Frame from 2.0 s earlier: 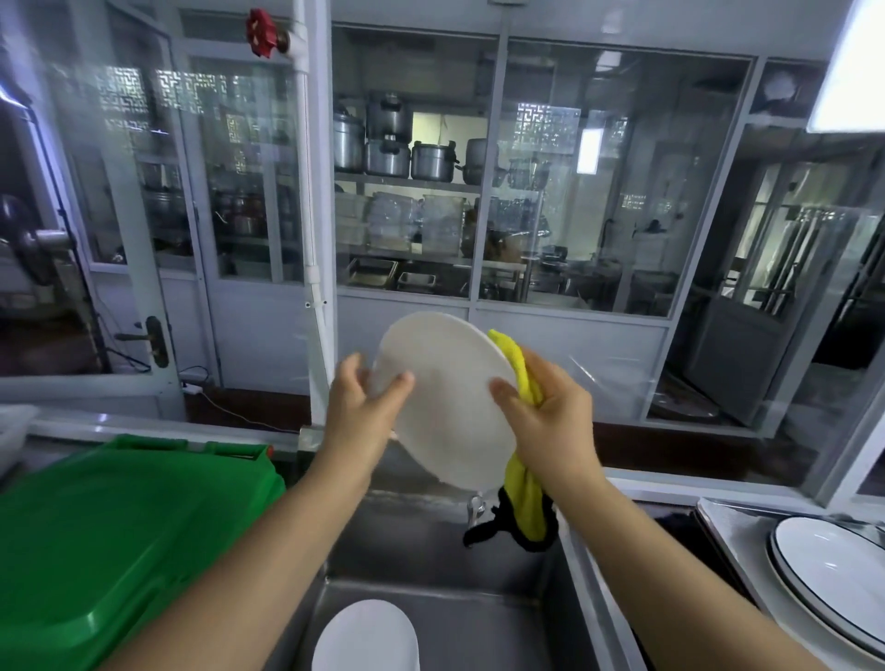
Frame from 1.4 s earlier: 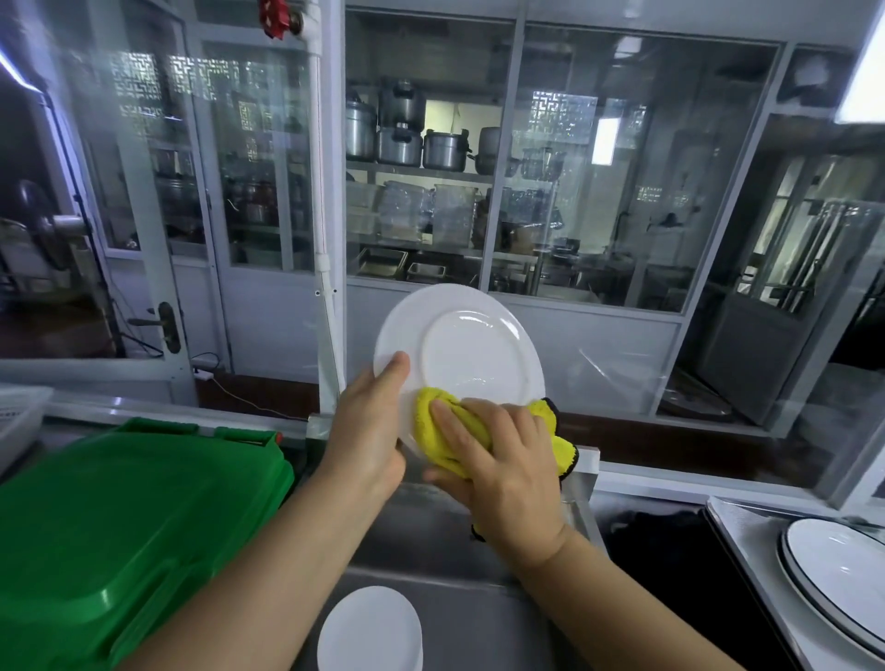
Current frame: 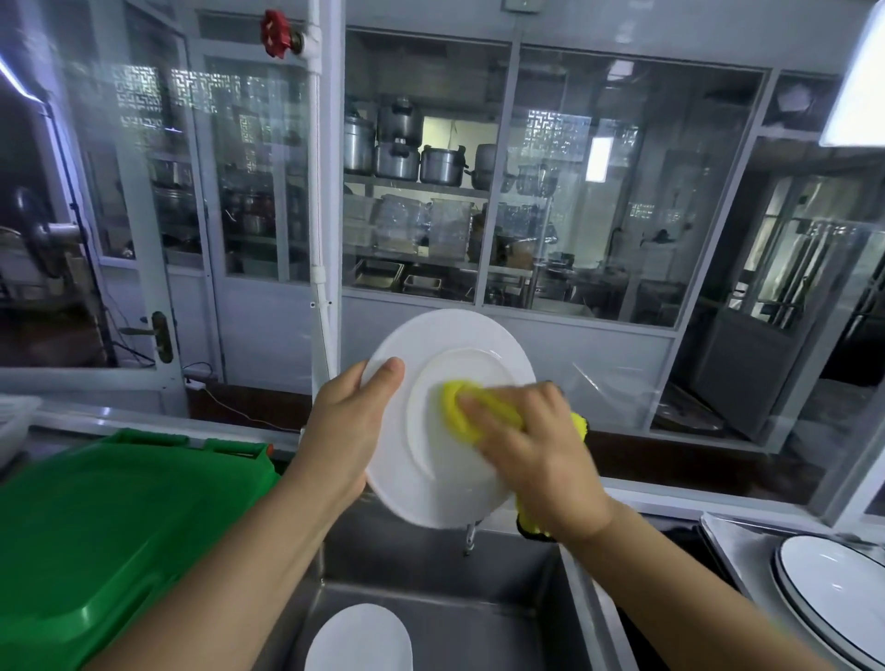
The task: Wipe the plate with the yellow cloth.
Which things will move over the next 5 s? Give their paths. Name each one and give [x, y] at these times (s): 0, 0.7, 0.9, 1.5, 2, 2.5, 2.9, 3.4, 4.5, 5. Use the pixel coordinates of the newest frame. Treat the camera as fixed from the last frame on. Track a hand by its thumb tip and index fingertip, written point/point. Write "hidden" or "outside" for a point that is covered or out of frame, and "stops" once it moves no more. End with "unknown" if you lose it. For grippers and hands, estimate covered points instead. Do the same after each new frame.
white plate: [449, 418] [445, 369] [453, 379] [460, 434] [447, 388] [433, 398] [424, 360] [397, 370] [614, 536] outside
yellow cloth with black trim: [509, 432] [510, 435] [539, 429] [530, 398] [538, 432] [535, 430] [489, 453] [437, 454] [700, 639] outside
left hand: [399, 357]/[420, 369] [394, 331]/[424, 343] [399, 360]/[420, 349] [462, 369]/[465, 374] [412, 363]/[411, 355] [384, 344]/[398, 343] [369, 343]/[380, 350] [346, 358]/[380, 370] [561, 466]/[577, 479] outside
right hand: [478, 417]/[468, 382] [516, 358]/[527, 323] [521, 361]/[554, 313] [468, 364]/[470, 298] [507, 372]/[537, 323] [522, 367]/[522, 327] [441, 456]/[456, 403] [380, 458]/[366, 423] [650, 587]/[644, 538] outside

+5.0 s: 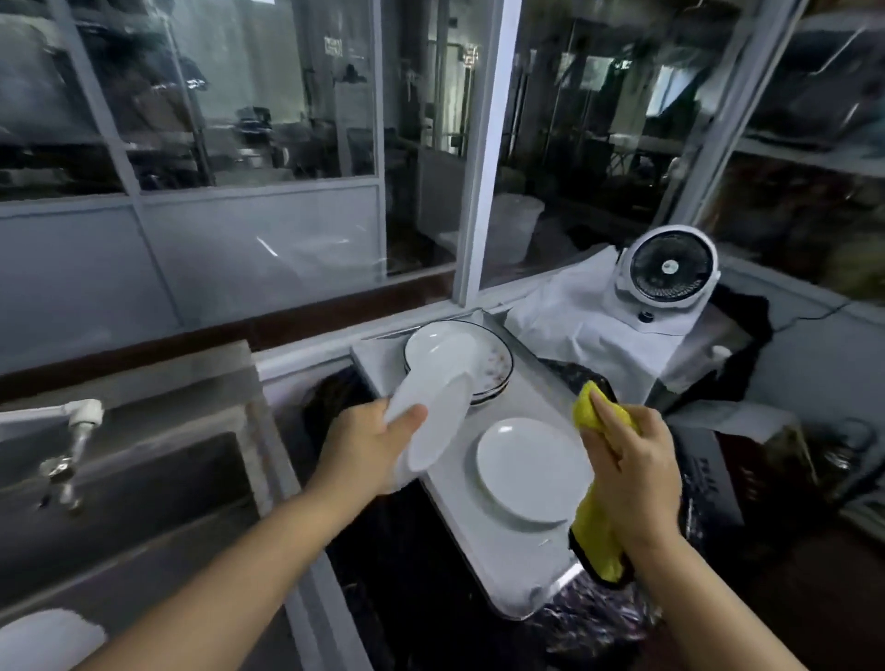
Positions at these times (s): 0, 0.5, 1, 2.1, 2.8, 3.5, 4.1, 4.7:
white plate: [426, 419] [540, 440] [537, 452] [515, 424] hidden hidden hidden hidden
white plate: [44, 645] [44, 645] [44, 645] [44, 645] [44, 645] outside outside outside
yellow cloth with black trim: [599, 491] [691, 520] [673, 514] [472, 451] [22, 639] [50, 666] [45, 664] [73, 623]
left hand: [416, 401]/[415, 418] [544, 473]/[551, 454] [552, 492]/[544, 482] [383, 439]/[382, 436] outside outside outside outside
right hand: [582, 430]/[589, 392] [682, 464]/[698, 429] [662, 465]/[678, 432] [448, 409]/[444, 372] outside [31, 632]/[35, 600] [26, 635]/[32, 601] [41, 593]/[45, 561]

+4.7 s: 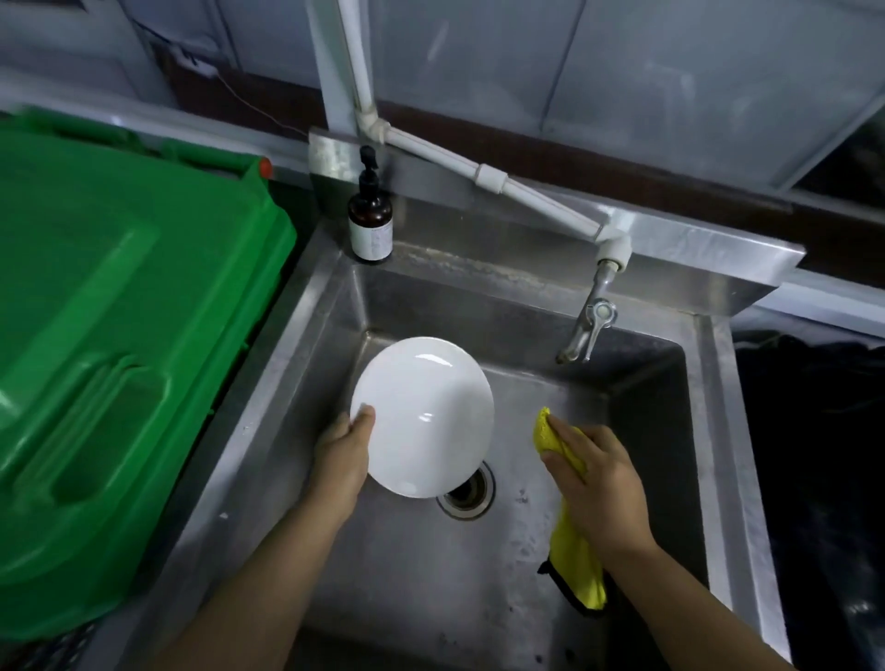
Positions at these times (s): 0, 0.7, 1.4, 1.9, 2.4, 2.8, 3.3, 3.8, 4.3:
white plate: [422, 416] [602, 425] hidden hidden hidden hidden hidden hidden hidden
yellow cloth with black trim: [570, 515] outside hidden hidden hidden hidden hidden hidden hidden
right hand: [546, 452]/[552, 416] [866, 461]/outside unknown

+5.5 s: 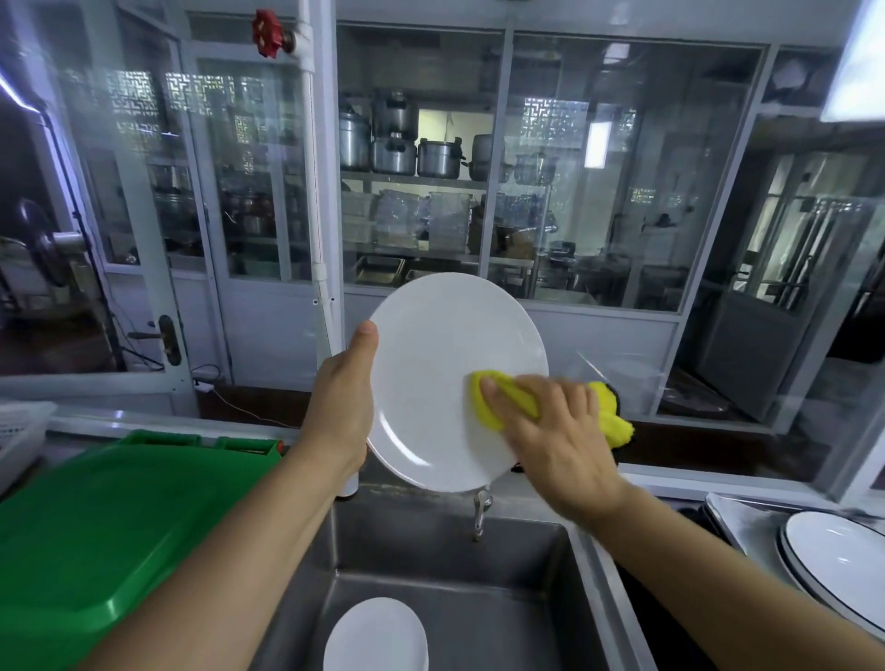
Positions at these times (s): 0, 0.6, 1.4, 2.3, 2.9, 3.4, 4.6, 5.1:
white plate: [455, 382] [456, 380] [436, 379] [434, 392] [460, 409] [442, 401] [437, 416] [441, 409]
yellow cloth with black trim: [546, 408] [488, 409] [541, 394] [491, 428] [535, 413] [529, 434] [505, 416] [541, 435]
left hand: [365, 319]/[404, 340] [368, 321]/[413, 347] [352, 339]/[381, 347] [422, 356]/[436, 373] [410, 364]/[421, 369] [389, 349]/[400, 355] [433, 364]/[429, 386] [423, 383]/[417, 355]
right hand: [507, 417]/[493, 372] [425, 423]/[411, 365] [539, 317]/[546, 283] [467, 431]/[448, 391] [490, 378]/[498, 340] [495, 436]/[478, 399] [497, 331]/[490, 296] [506, 367]/[519, 317]

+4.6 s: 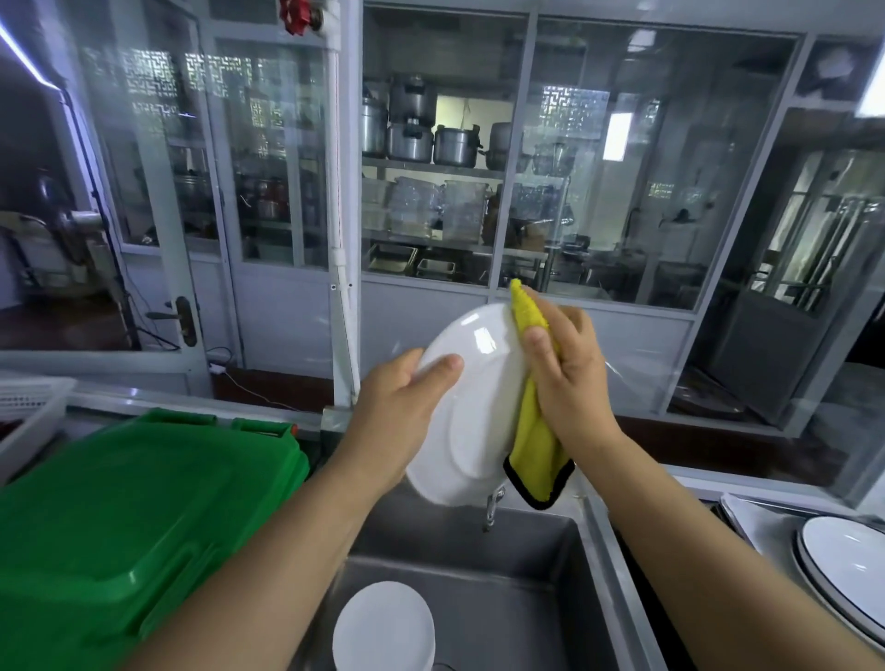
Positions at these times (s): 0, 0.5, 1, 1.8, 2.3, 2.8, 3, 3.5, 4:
white plate: [467, 405] [470, 398] [487, 419] [487, 393] [478, 338] [492, 343] [484, 339] [495, 385] [482, 384]
yellow cloth with black trim: [535, 408] [571, 428] [569, 406] [591, 409] [556, 436] [521, 412] [519, 418] [563, 400] [570, 421]
left hand: [468, 352]/[459, 374] [455, 371]/[447, 343] [489, 366]/[490, 356] [452, 363]/[462, 345] [429, 323]/[431, 319] [429, 336]/[471, 356] [419, 334]/[457, 344] [447, 344]/[466, 351] [437, 349]/[453, 356]
right hand: [531, 322]/[524, 286] [536, 358]/[552, 308] [514, 340]/[513, 284] [551, 329]/[550, 279] [525, 408]/[545, 357] [452, 409]/[439, 374] [468, 423]/[445, 397] [520, 354]/[519, 311] [545, 368]/[545, 328]

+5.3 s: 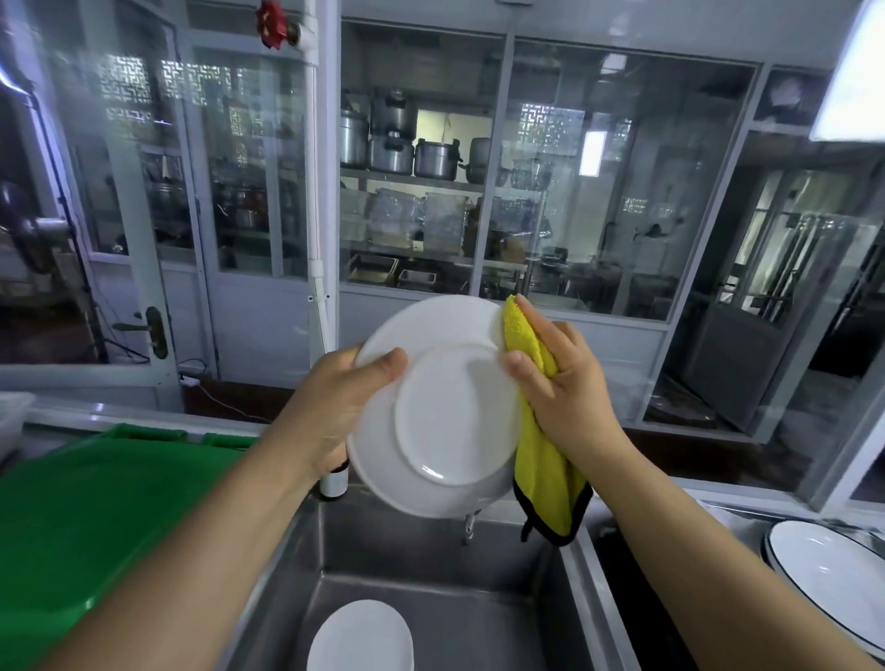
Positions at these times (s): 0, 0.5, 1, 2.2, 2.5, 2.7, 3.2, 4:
white plate: [440, 405] [408, 395] [469, 445] outside outside outside outside outside
yellow cloth with black trim: [542, 429] [461, 494] [535, 562] outside outside outside outside outside
left hand: [417, 358]/[418, 360] [331, 360]/[355, 364] [410, 411]/[435, 413] outside outside outside outside outside
right hand: [504, 351]/[519, 294] [427, 458]/[452, 404] [508, 575]/[480, 514] outside outside outside outside outside

